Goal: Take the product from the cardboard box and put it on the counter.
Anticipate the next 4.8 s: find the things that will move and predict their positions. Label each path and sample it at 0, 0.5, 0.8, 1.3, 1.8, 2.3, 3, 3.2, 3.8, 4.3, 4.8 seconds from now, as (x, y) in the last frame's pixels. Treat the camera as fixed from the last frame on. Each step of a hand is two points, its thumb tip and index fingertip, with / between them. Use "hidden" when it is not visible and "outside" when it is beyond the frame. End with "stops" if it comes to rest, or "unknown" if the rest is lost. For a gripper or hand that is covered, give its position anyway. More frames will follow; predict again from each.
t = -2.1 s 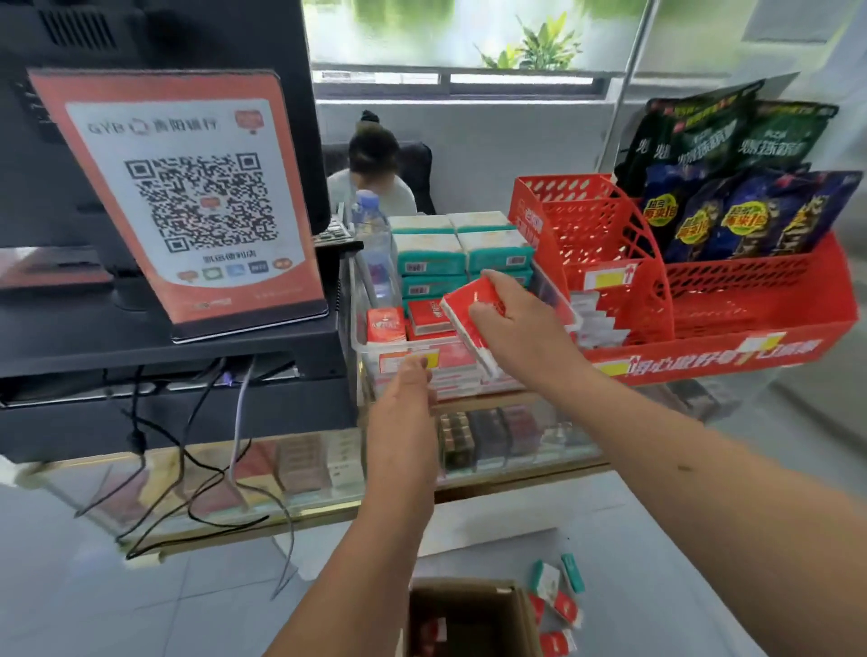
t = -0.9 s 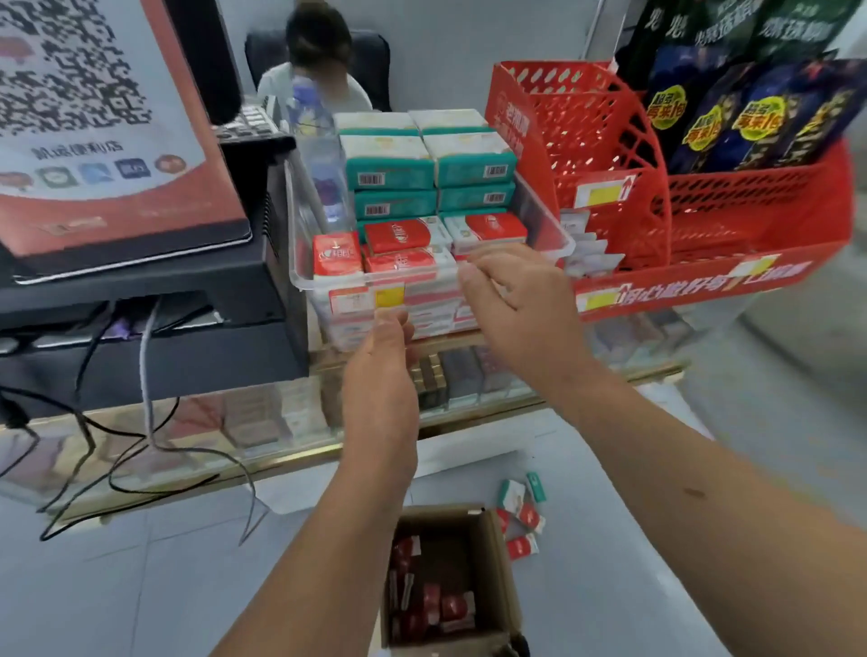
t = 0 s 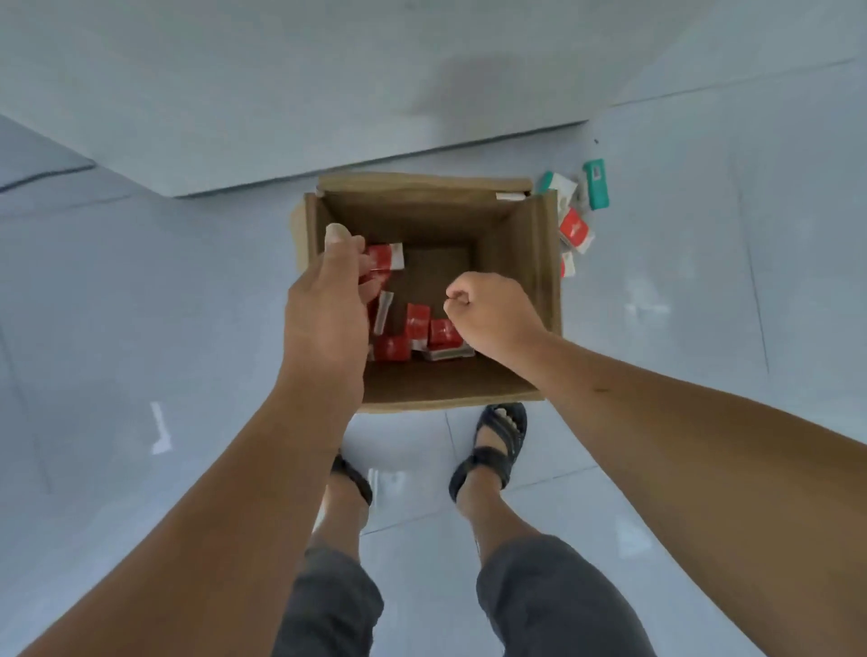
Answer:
red and white tissue pack: (382, 313) (407, 312) (422, 311) (445, 310) hidden hidden hidden hidden hidden hidden hidden
left hand: (335, 226)/(371, 238) (359, 240)/(382, 236) (368, 230)/(385, 224) (369, 84)/(445, 152) unknown

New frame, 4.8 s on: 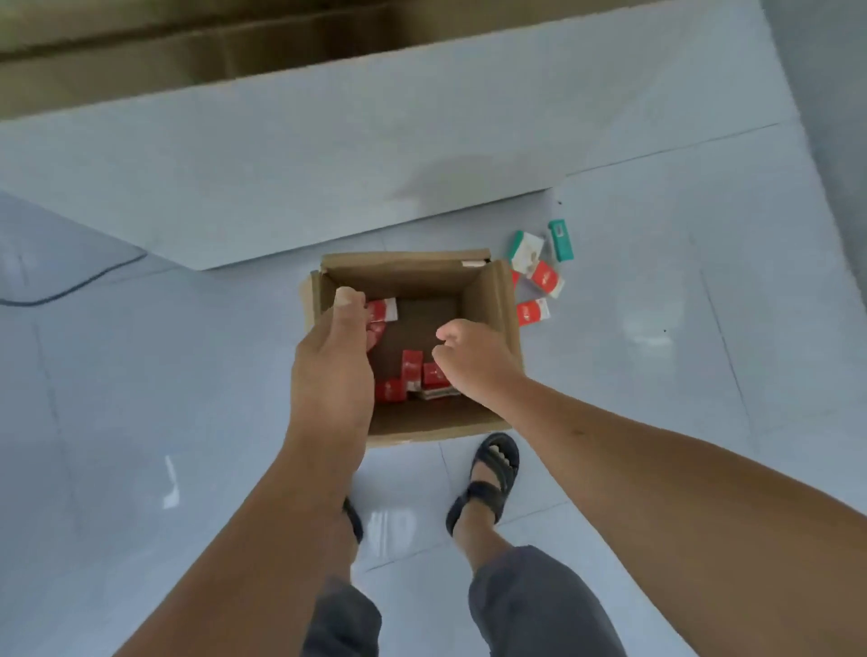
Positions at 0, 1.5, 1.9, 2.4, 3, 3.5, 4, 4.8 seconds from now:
red and white tissue pack: (379, 312) (407, 325) hidden hidden hidden hidden hidden hidden
left hand: (341, 289)/(379, 307) (332, 257)/(371, 274) unknown
right hand: (442, 346)/(436, 326) (421, 314)/(429, 305) unknown

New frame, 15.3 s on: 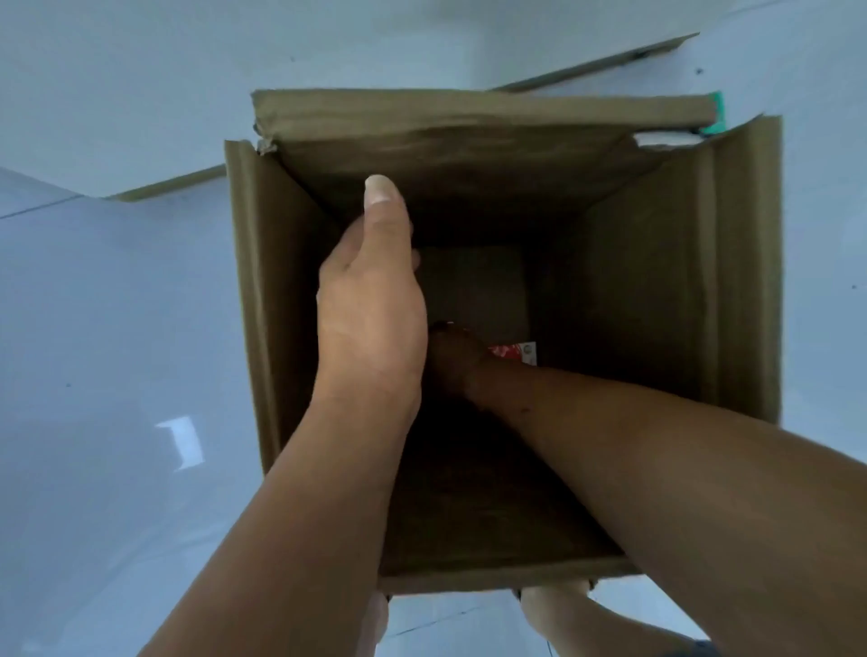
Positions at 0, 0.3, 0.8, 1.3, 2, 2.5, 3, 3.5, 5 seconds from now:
red and white tissue pack: (519, 417) (519, 417) (519, 417) (519, 417) (519, 417) (519, 417) (519, 417) (519, 417) (491, 398)
right hand: (416, 371)/(413, 355) (491, 376)/(489, 331) unknown

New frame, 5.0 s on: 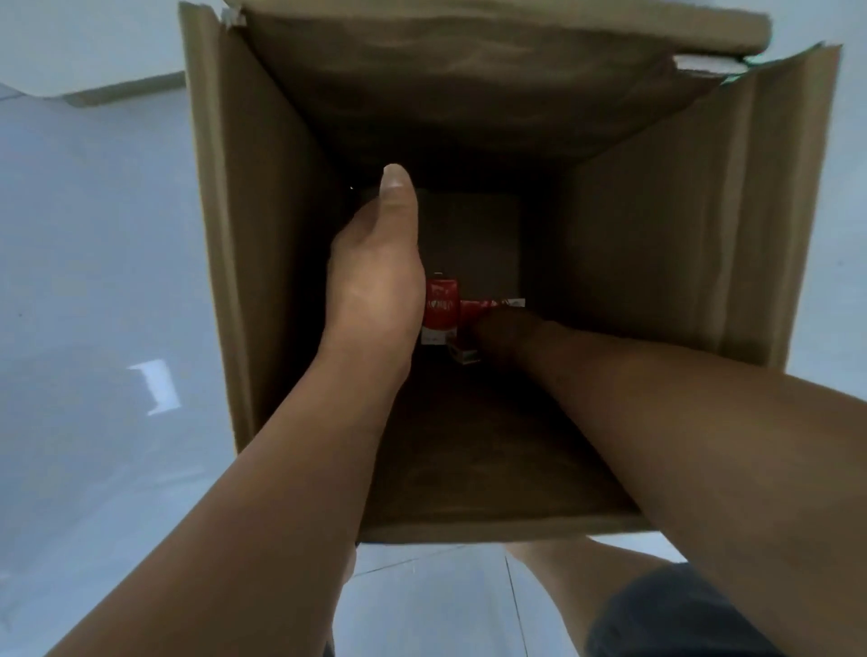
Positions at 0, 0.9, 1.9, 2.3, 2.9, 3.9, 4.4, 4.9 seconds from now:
red and white tissue pack: (477, 352) (484, 354) (482, 361) (692, 396) hidden hidden hidden hidden
left hand: (393, 166)/(404, 178) (400, 130)/(413, 142) (439, 73)/(495, 114) unknown
right hand: (465, 351)/(464, 323) (465, 361)/(458, 331) (472, 368)/(456, 331) (558, 539)/(590, 302) unknown

